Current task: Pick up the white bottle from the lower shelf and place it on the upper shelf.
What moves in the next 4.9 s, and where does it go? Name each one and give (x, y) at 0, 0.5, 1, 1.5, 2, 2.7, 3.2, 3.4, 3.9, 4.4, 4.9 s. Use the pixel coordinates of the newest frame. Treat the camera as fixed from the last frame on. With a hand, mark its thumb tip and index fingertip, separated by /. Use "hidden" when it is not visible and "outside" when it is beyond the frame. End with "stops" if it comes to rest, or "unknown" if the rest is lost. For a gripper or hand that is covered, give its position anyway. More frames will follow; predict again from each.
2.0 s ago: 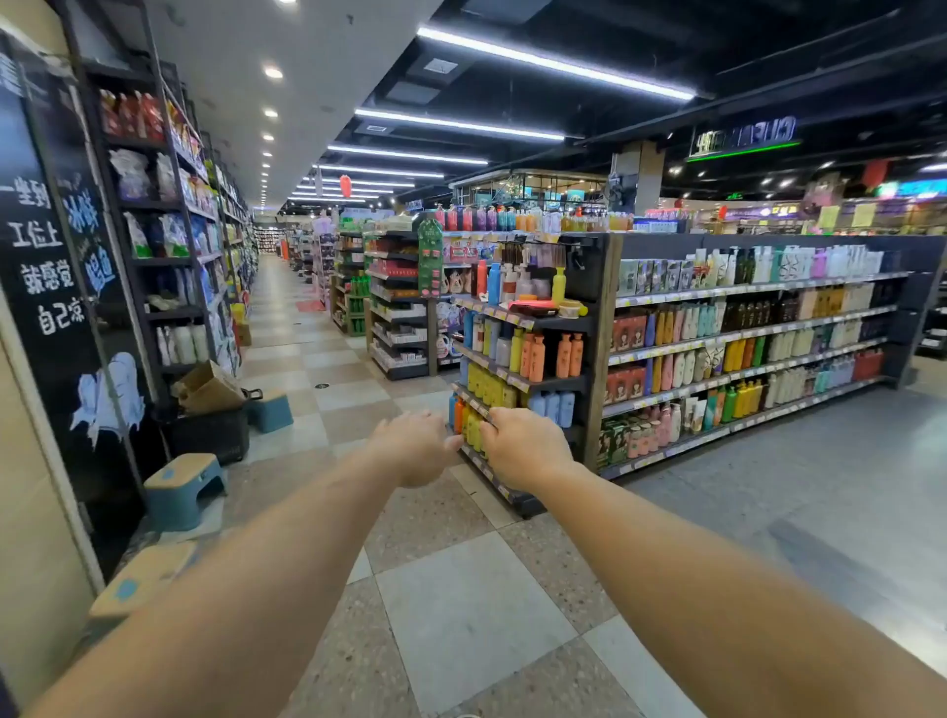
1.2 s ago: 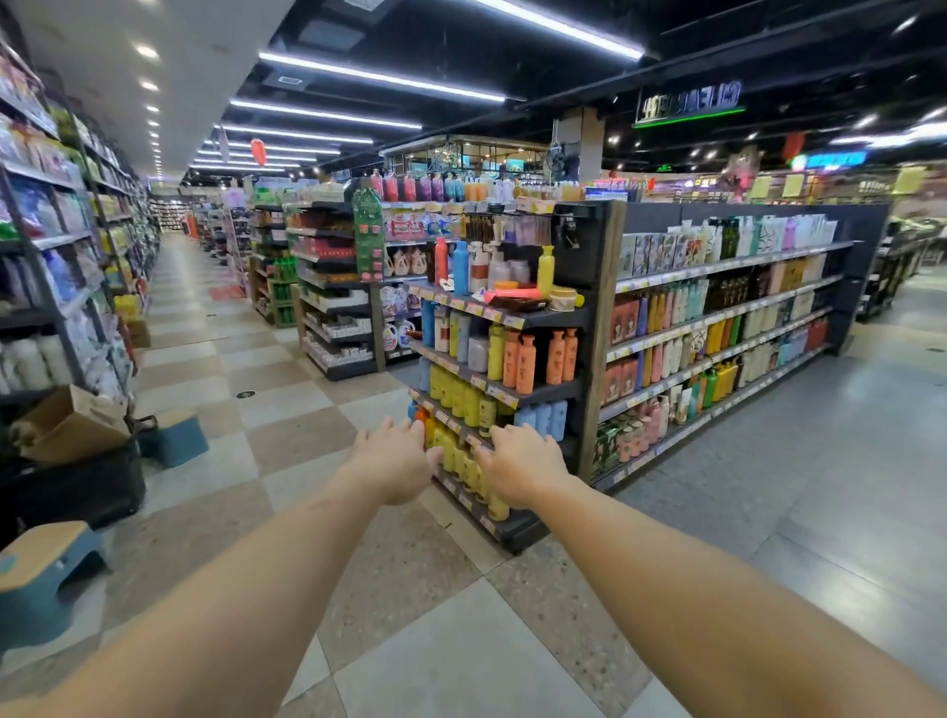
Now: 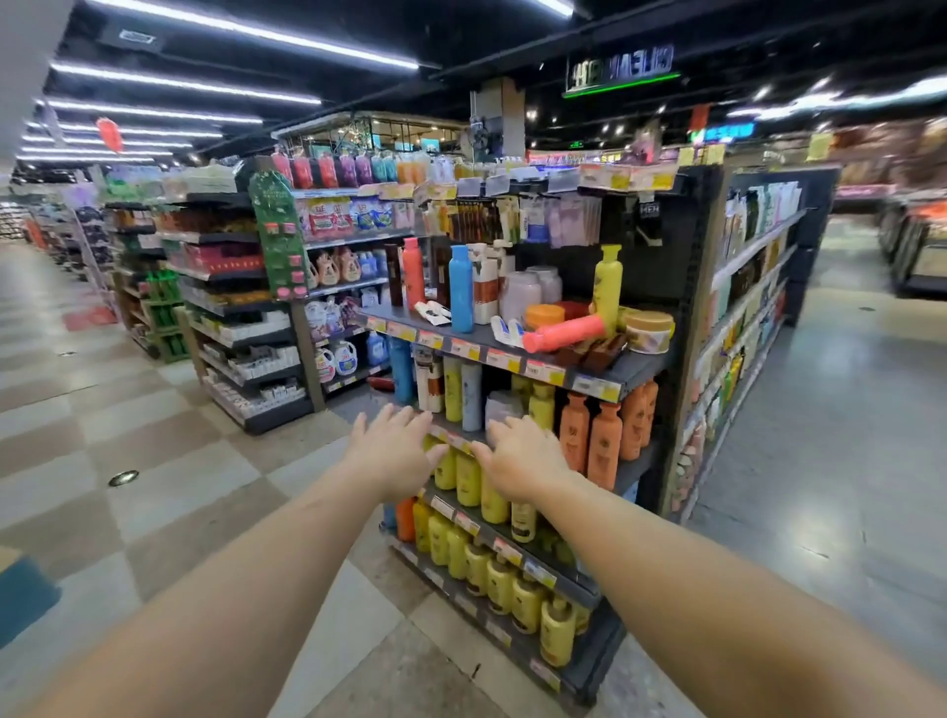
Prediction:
white pump bottle: (429, 382) (429, 382) (429, 382) (429, 382) (429, 382) (429, 382) (429, 382) (429, 382) (425, 383) (416, 378) (380, 346)
left hand: (444, 438)/(428, 406) (415, 360)/(404, 345) (407, 346)/(399, 332) (378, 336)/(381, 321) (392, 338)/(398, 325) (383, 358)/(391, 342) (392, 373)/(404, 353) (401, 381)/(412, 362) (421, 389)/(428, 366) (413, 390)/(419, 367) (372, 358)/(385, 338)
right hand: (476, 439)/(491, 430) (439, 363)/(449, 361) (423, 344)/(434, 337) (402, 341)/(419, 333) (405, 343)/(422, 327) (398, 362)/(415, 349) (401, 372)/(422, 360) (410, 379)/(429, 369) (419, 391)/(441, 377) (408, 387)/(430, 374) (380, 360)/(397, 335)

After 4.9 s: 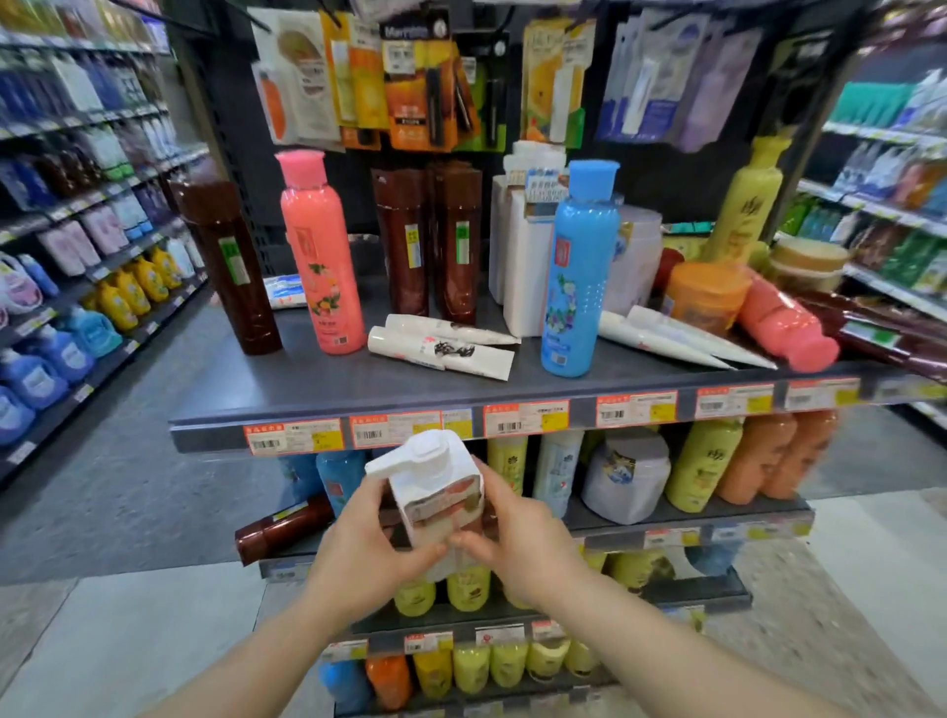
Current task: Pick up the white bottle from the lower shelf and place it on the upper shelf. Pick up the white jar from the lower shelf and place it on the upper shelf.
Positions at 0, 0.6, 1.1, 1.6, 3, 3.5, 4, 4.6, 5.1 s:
white pump bottle: (438, 500) (466, 301) (472, 268) (505, 274) (558, 279) stops
blue bottle: (577, 271) (577, 271) (577, 271) (576, 277) (637, 269) stops
left hand: (452, 548)/(417, 469) (468, 341)/(450, 260) (471, 290)/(444, 229) (505, 297)/(479, 234) (553, 299)/(517, 250) (575, 400)/(548, 333) (632, 515)/(612, 453) (637, 507)/(615, 450) (634, 501)/(604, 443)
right hand: (449, 532)/(461, 446) (476, 321)/(484, 265) (561, 328)/(597, 293) (555, 341)/(598, 300) (624, 337)/(669, 301) (634, 393)/(657, 373) (658, 484)/(679, 447) (639, 482)/(660, 458) (609, 464)/(636, 429)

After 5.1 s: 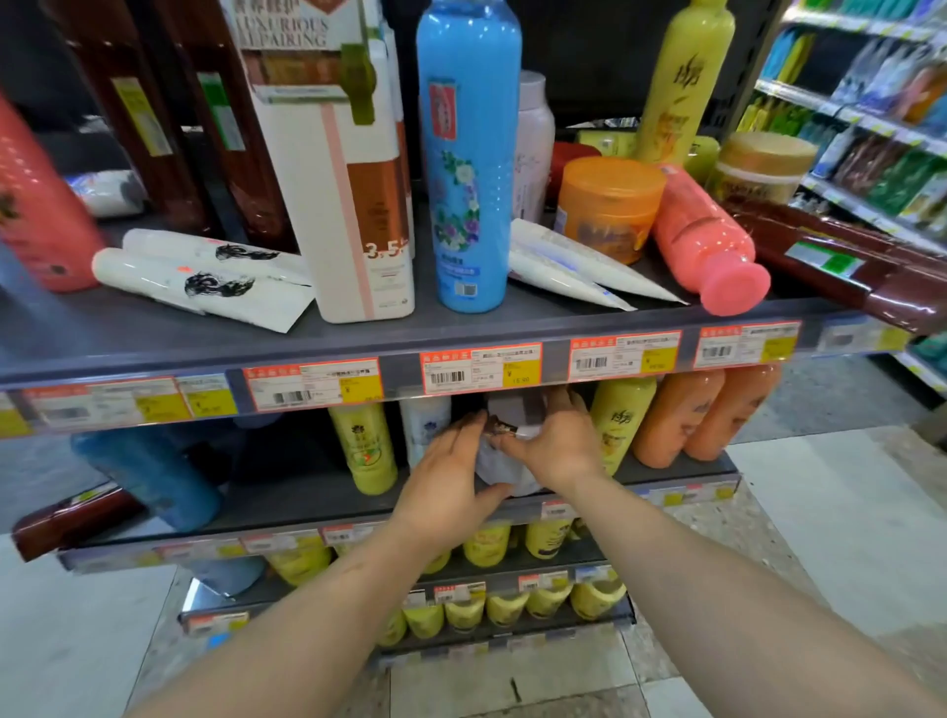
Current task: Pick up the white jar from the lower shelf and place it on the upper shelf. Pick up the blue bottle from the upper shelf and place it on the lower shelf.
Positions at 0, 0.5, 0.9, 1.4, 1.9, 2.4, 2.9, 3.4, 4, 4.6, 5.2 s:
white jar: (511, 446) (509, 472) (326, 521) outside outside outside outside stops
blue bottle: (469, 151) (469, 151) (469, 151) (469, 151) (469, 151) (469, 151) (469, 151) (469, 151) (473, 152) (465, 238) (244, 497)
left hand: (510, 480)/(481, 406) (520, 539)/(488, 422) (349, 606)/(328, 424) outside outside outside outside (382, 263)/(357, 144) (426, 269)/(368, 176) (486, 348)/(463, 227) (242, 553)/(239, 479)
right hand: (490, 431)/(534, 385) (474, 499)/(526, 428) (245, 546)/(349, 401) outside outside outside outside/(75, 130) (438, 239)/(506, 175) (441, 210)/(494, 152) (429, 372)/(475, 225) (220, 560)/(256, 486)

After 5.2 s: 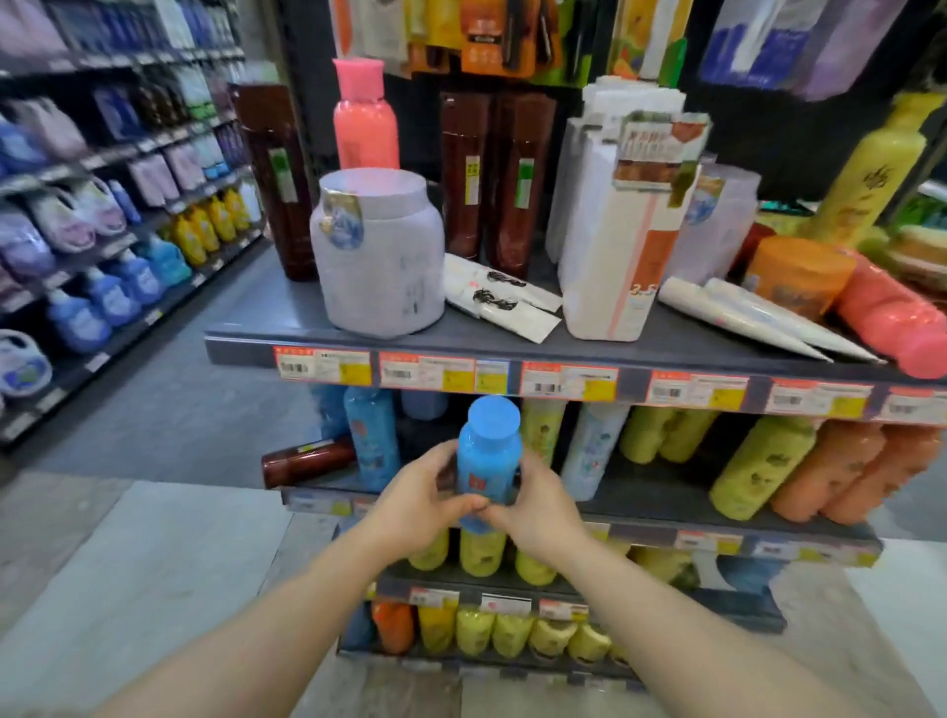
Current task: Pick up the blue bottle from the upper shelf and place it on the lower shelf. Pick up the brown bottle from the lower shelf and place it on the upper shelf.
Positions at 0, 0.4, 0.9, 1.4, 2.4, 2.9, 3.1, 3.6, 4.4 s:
blue bottle: (488, 460) (447, 451) (426, 439) stops
brown bottle: (309, 460) (309, 460) (309, 460) (309, 460) (319, 457) (277, 460) (219, 481) (301, 399) (902, 204)
left hand: (481, 504)/(476, 447) (430, 492)/(414, 435) (363, 495)/(346, 455) (363, 488)/(344, 445) (321, 472)/(310, 430) (253, 487)/(248, 439) (183, 525)/(172, 470) (288, 477)/(226, 395) (794, 308)/(801, 246)
right hand: (466, 505)/(488, 455) (430, 488)/(451, 439) (410, 458)/(435, 425) (411, 455)/(435, 416) (363, 494)/(390, 452) (307, 500)/(325, 465) (247, 518)/(276, 490) (242, 450)/(262, 432) (759, 278)/(798, 239)

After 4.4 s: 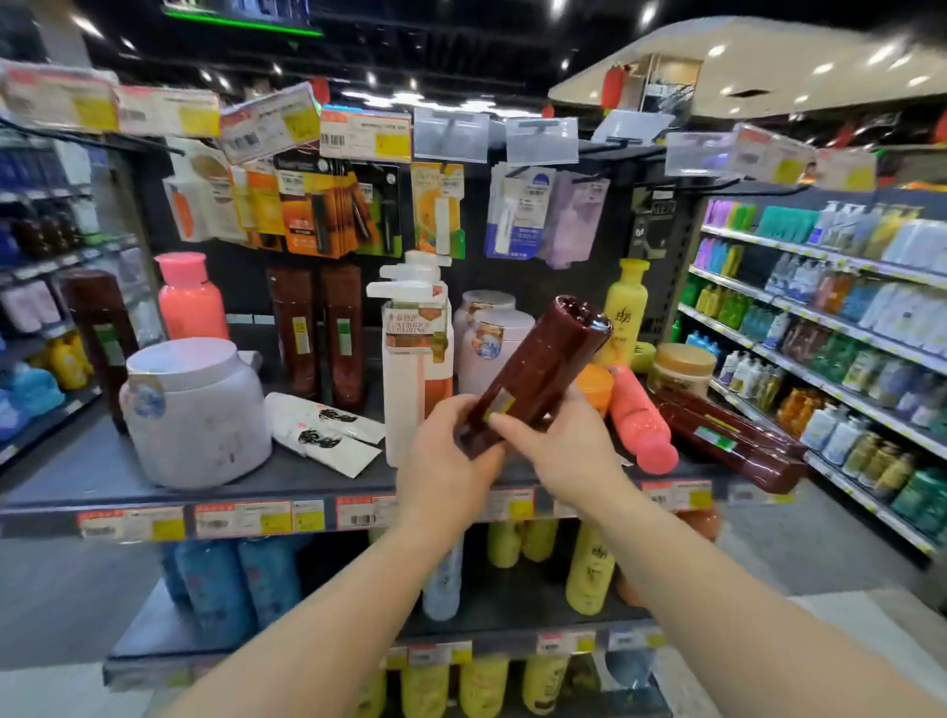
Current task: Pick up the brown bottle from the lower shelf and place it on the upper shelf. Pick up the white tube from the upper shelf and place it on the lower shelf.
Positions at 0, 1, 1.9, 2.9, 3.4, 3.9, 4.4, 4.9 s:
white jar: (197, 415) (197, 415) (197, 415) (200, 411) (118, 386) (239, 480) (433, 465) (461, 463)
brown bottle: (533, 376) (340, 382) (283, 381) stops
left hand: (514, 441)/(498, 399) (316, 440)/(293, 408) (196, 472)/(176, 431) (227, 418)/(143, 339) (136, 386)/(42, 304) (247, 497)/(188, 380) (462, 476)/(382, 370) (491, 470)/(411, 370)
right hand: (489, 418)/(513, 387) (327, 429)/(345, 385) (270, 410)/(295, 372) (281, 451)/(331, 395) (234, 445)/(280, 387) (258, 511)/(290, 418) (533, 445)/(545, 418) (563, 451)/(542, 435)

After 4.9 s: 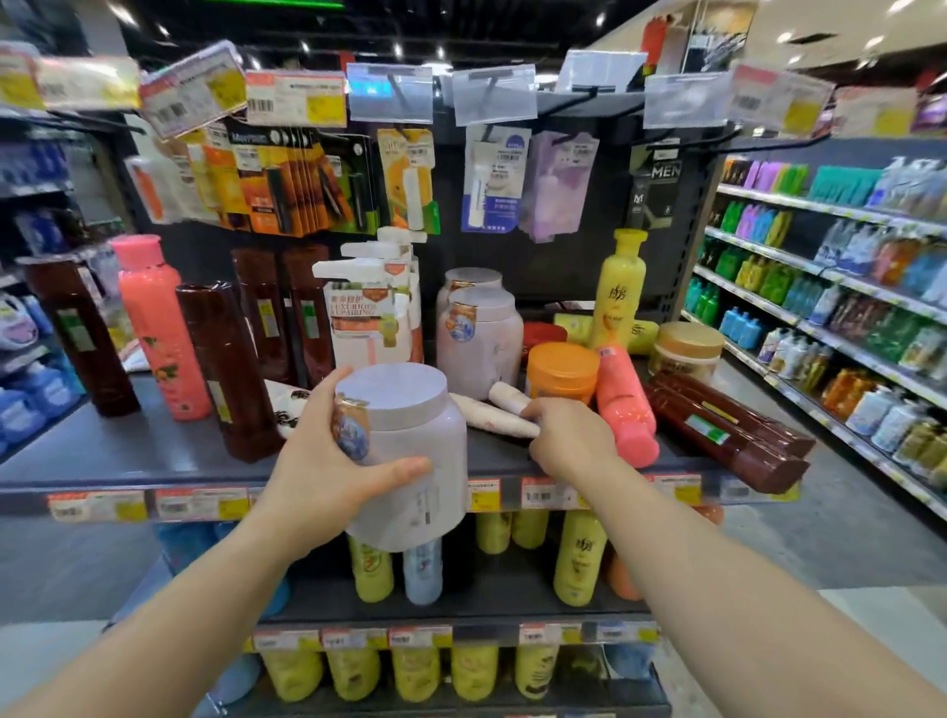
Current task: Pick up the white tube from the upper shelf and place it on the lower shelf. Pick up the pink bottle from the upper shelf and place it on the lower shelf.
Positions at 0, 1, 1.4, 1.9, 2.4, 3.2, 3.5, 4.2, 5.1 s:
white jar: (400, 456) (497, 380) (501, 382) (494, 377) stops
white tube: (493, 417) (603, 317) (585, 327) (469, 291) (507, 271) (422, 443) (196, 508) outside (139, 381)
white tube: (512, 398) (628, 309) (608, 319) (487, 267) (520, 242) (387, 425) (72, 625) outside (61, 368)
left hand: (423, 466)/(351, 357) (528, 382)/(460, 314) (532, 388)/(466, 313) (508, 408)/(455, 318) (442, 414)/(413, 356) (435, 484)/(420, 353) (209, 560)/(209, 509) outside (100, 411)/(102, 381)
right hand: (536, 441)/(517, 423) (633, 356)/(627, 329) (615, 360)/(613, 334) (508, 303)/(500, 273) (548, 284)/(542, 250) (450, 439)/(404, 413) (200, 518)/(169, 483) outside/(58, 365) (118, 430)/(132, 397)

